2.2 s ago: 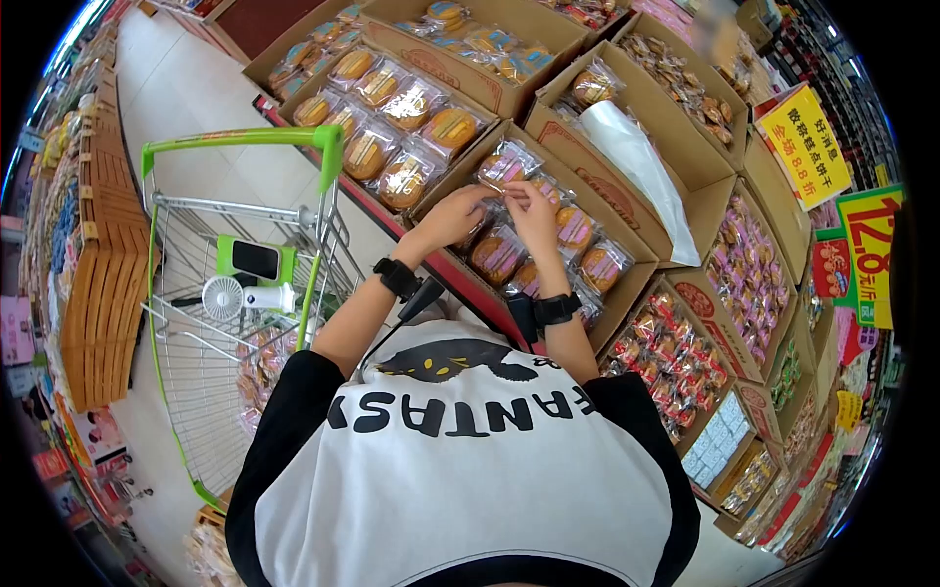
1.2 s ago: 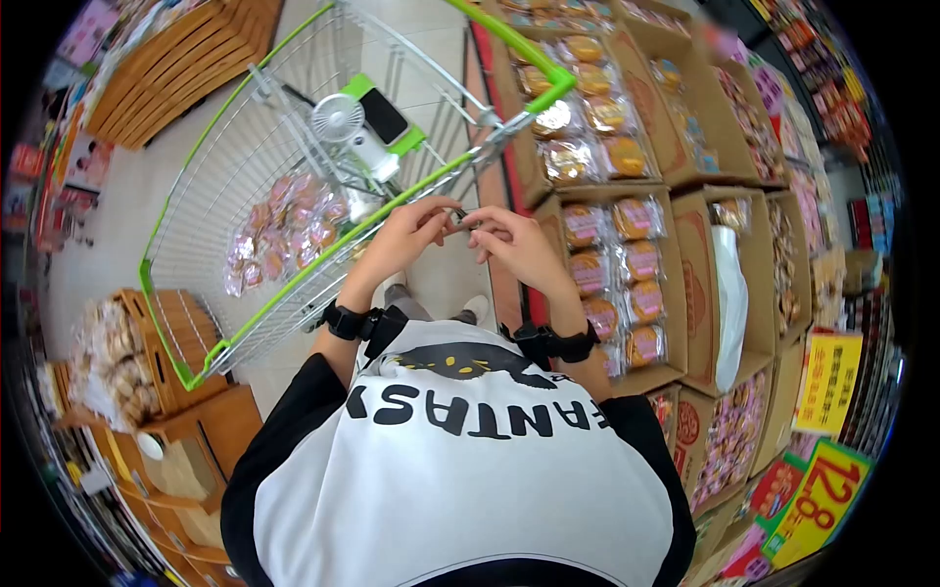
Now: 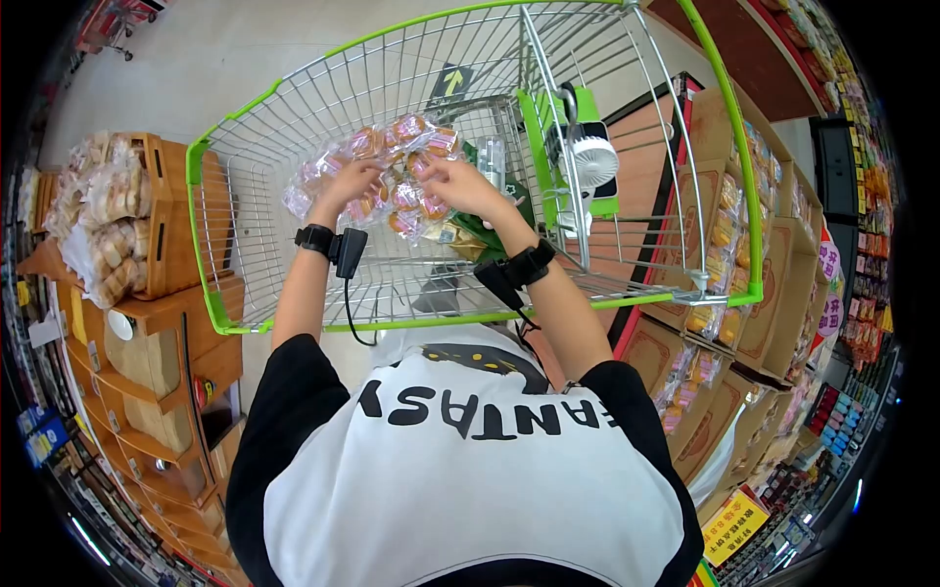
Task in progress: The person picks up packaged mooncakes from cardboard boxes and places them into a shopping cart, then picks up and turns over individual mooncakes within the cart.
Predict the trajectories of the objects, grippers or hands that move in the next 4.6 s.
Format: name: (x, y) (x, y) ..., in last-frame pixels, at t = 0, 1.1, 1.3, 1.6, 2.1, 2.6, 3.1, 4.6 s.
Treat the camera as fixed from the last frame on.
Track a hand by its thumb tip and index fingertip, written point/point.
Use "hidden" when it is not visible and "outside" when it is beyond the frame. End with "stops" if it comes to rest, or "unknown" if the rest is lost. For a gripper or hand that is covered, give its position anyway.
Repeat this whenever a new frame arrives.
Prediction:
mooncake in clear wrapper with pink label: (367, 201) (367, 201) (374, 194) (372, 191) (393, 169) (497, 240) (614, 332) (684, 409)
left hand: (378, 169)/(384, 169) (376, 208)/(354, 186) (365, 206)/(355, 181) (356, 187)/(350, 187) (369, 177)/(378, 161) (456, 235)/(476, 197) (593, 341)/(620, 311) (677, 405)/(689, 394)
right hand: (425, 183)/(423, 178) (421, 227)/(419, 227) (415, 215)/(415, 214) (397, 194)/(396, 191) (425, 221)/(422, 216) (529, 299)/(518, 250) (631, 366)/(630, 328) (687, 421)/(697, 417)

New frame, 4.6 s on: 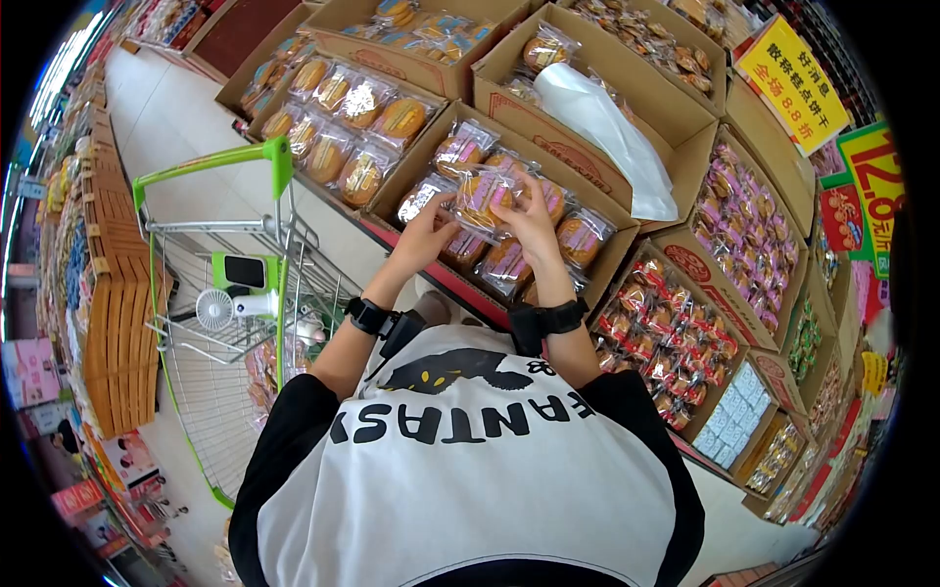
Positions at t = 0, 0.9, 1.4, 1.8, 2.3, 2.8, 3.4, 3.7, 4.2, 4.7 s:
mooncake in clear wrapper with pink label: (488, 198) (507, 172) (507, 171) (506, 170) (504, 168) (501, 178) stops
left hand: (457, 222)/(456, 195) (481, 204)/(482, 181) (494, 222)/(499, 189) (498, 227)/(501, 188) (502, 228)/(498, 187) (451, 224)/(459, 208) (335, 286)/(344, 269) (251, 344)/(254, 328) (213, 422)/(211, 410) (221, 420)/(223, 412)
right hand: (492, 203)/(512, 172) (511, 184)/(526, 163) (520, 190)/(531, 169) (510, 191)/(514, 169) (511, 195)/(511, 168) (521, 186)/(520, 167) (373, 227)/(362, 218) (266, 300)/(256, 297) (233, 410)/(231, 408) (221, 414)/(221, 413)

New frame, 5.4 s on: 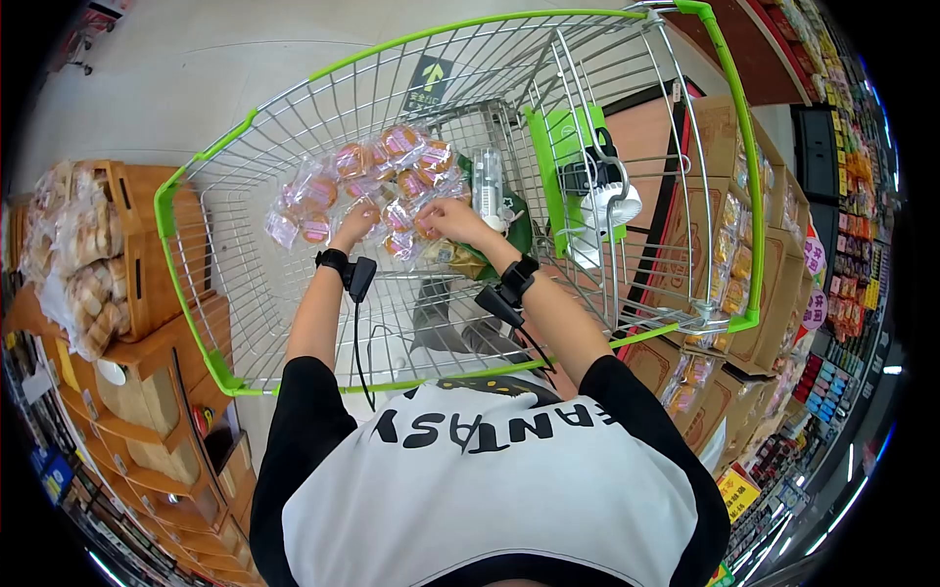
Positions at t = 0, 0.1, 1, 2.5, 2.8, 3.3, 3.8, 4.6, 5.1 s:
mooncake in clear wrapper with pink label: (370, 195) (370, 195) (364, 192) (602, 375) (627, 434) (671, 455) (686, 456) (675, 442) (669, 427)
left hand: (378, 211)/(379, 206) (377, 211)/(377, 203) (366, 223)/(362, 204) (564, 376)/(588, 353) (607, 417)/(631, 426) (668, 441)/(669, 450) (689, 439)/(702, 449) (663, 445)/(674, 442) (657, 434)/(668, 432)
right hand: (424, 219)/(421, 216) (424, 219)/(422, 217) (428, 222)/(428, 220) (632, 387)/(622, 347) (661, 414)/(651, 405) (674, 465)/(702, 431) (688, 468)/(711, 441) (674, 447)/(677, 447) (664, 429)/(666, 431)

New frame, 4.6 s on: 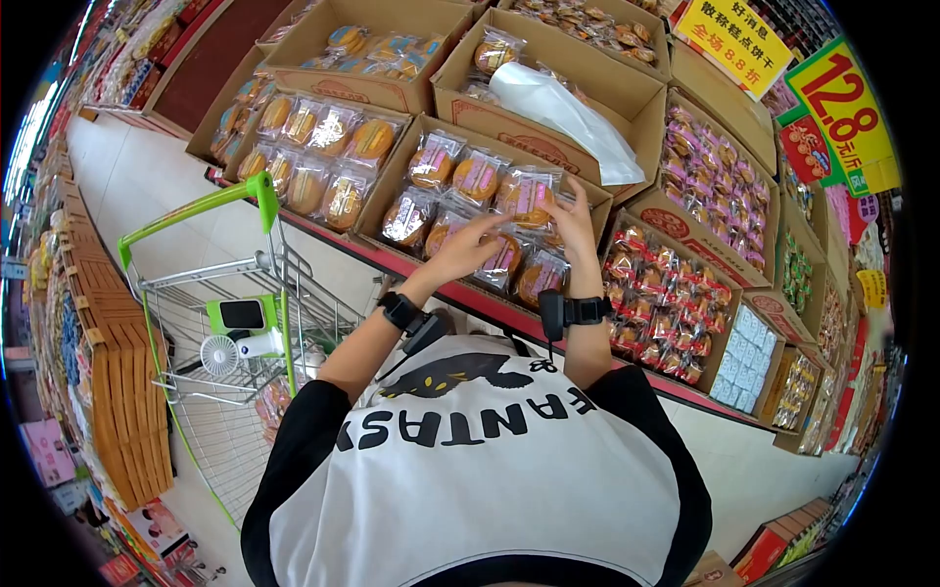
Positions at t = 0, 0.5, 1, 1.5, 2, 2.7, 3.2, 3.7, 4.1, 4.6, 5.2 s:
left hand: (501, 242)/(509, 213) (500, 239)/(509, 212) (502, 243)/(513, 212) (500, 245)/(510, 215) (498, 242)/(512, 210) (442, 243)/(452, 225) (343, 333)/(343, 315) (284, 379)/(280, 363) (239, 444)/(234, 434) (242, 446)/(243, 438) (305, 431)/(312, 428)
right hand: (540, 198)/(563, 175) (530, 200)/(546, 186) (524, 196)/(546, 180) (518, 198)/(530, 172) (514, 198)/(527, 174) (509, 199)/(506, 184) (389, 281)/(375, 271) (310, 356)/(297, 350) (256, 430)/(251, 429) (228, 447)/(228, 448) (276, 421)/(278, 419)

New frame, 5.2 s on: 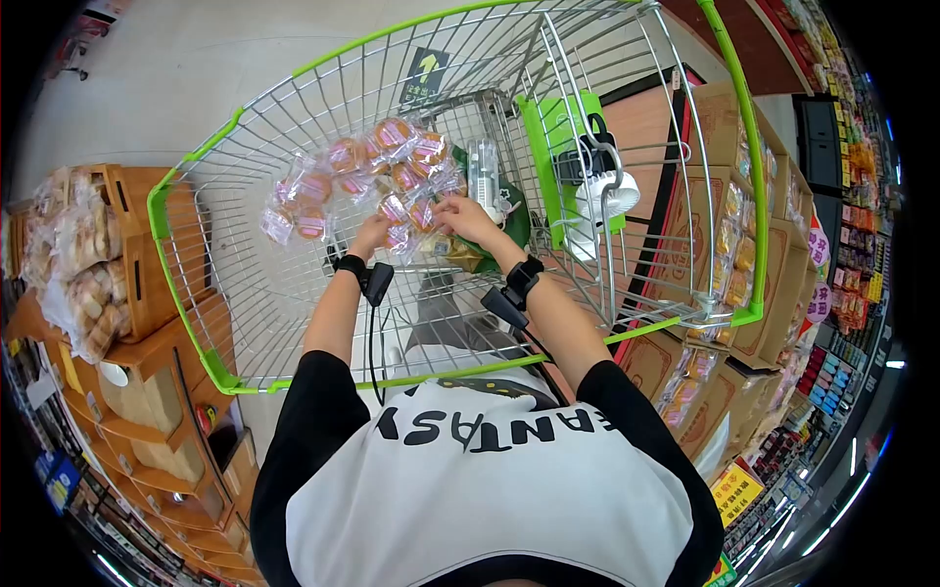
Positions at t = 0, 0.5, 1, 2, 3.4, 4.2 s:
mooncake in clear wrapper with pink label: (392, 207) (393, 207) (380, 224) (588, 450) (674, 482) (654, 457)
left hand: (389, 214)/(393, 220) (394, 205)/(399, 208) (383, 216)/(380, 218) (553, 464)/(585, 451) (671, 476)/(672, 469) (650, 455)/(658, 443)
right hand: (438, 213)/(434, 209) (441, 224)/(438, 221) (419, 207)/(414, 197) (607, 444)/(623, 409) (662, 487)/(665, 486) (647, 459)/(654, 462)

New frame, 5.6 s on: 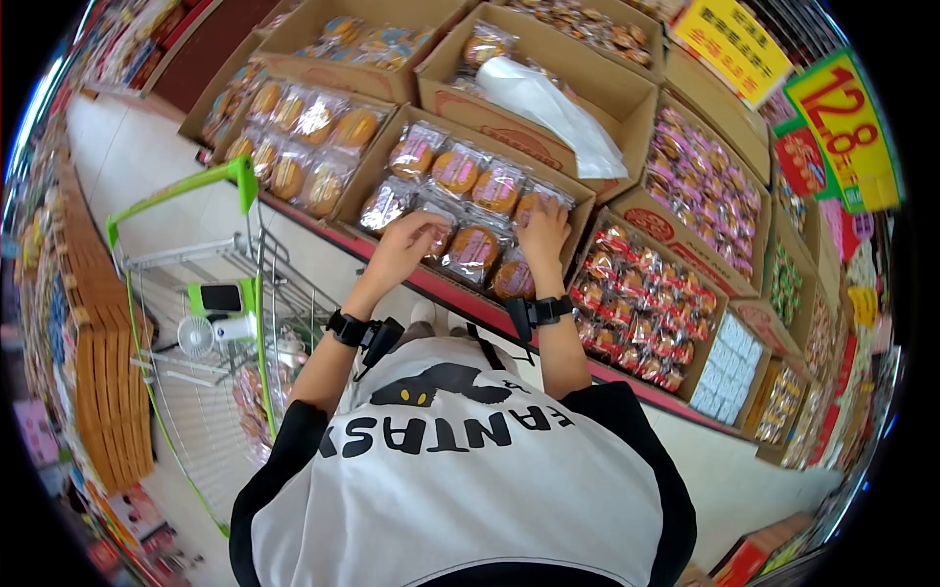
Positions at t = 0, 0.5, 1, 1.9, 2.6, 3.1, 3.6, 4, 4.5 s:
mooncake in clear wrapper with pink label: hidden hidden (287, 396) (287, 396) (286, 397) (288, 396) (230, 405) (204, 425) (207, 422)
left hand: (431, 230)/(446, 221) (285, 314)/(292, 301) (188, 407)/(188, 397) (250, 420)/(255, 415) (283, 395)/(286, 391) (282, 393)/(288, 390) (226, 419)/(233, 409) (191, 448)/(200, 440) (184, 439)/(201, 432)
right hand: (521, 221)/(538, 192) (337, 218)/(328, 201) (231, 351)/(222, 348) (241, 431)/(238, 426) (256, 413)/(257, 407) (246, 418)/(244, 411) (229, 433)/(227, 424) (217, 448)/(208, 422) (221, 430)/(216, 409)

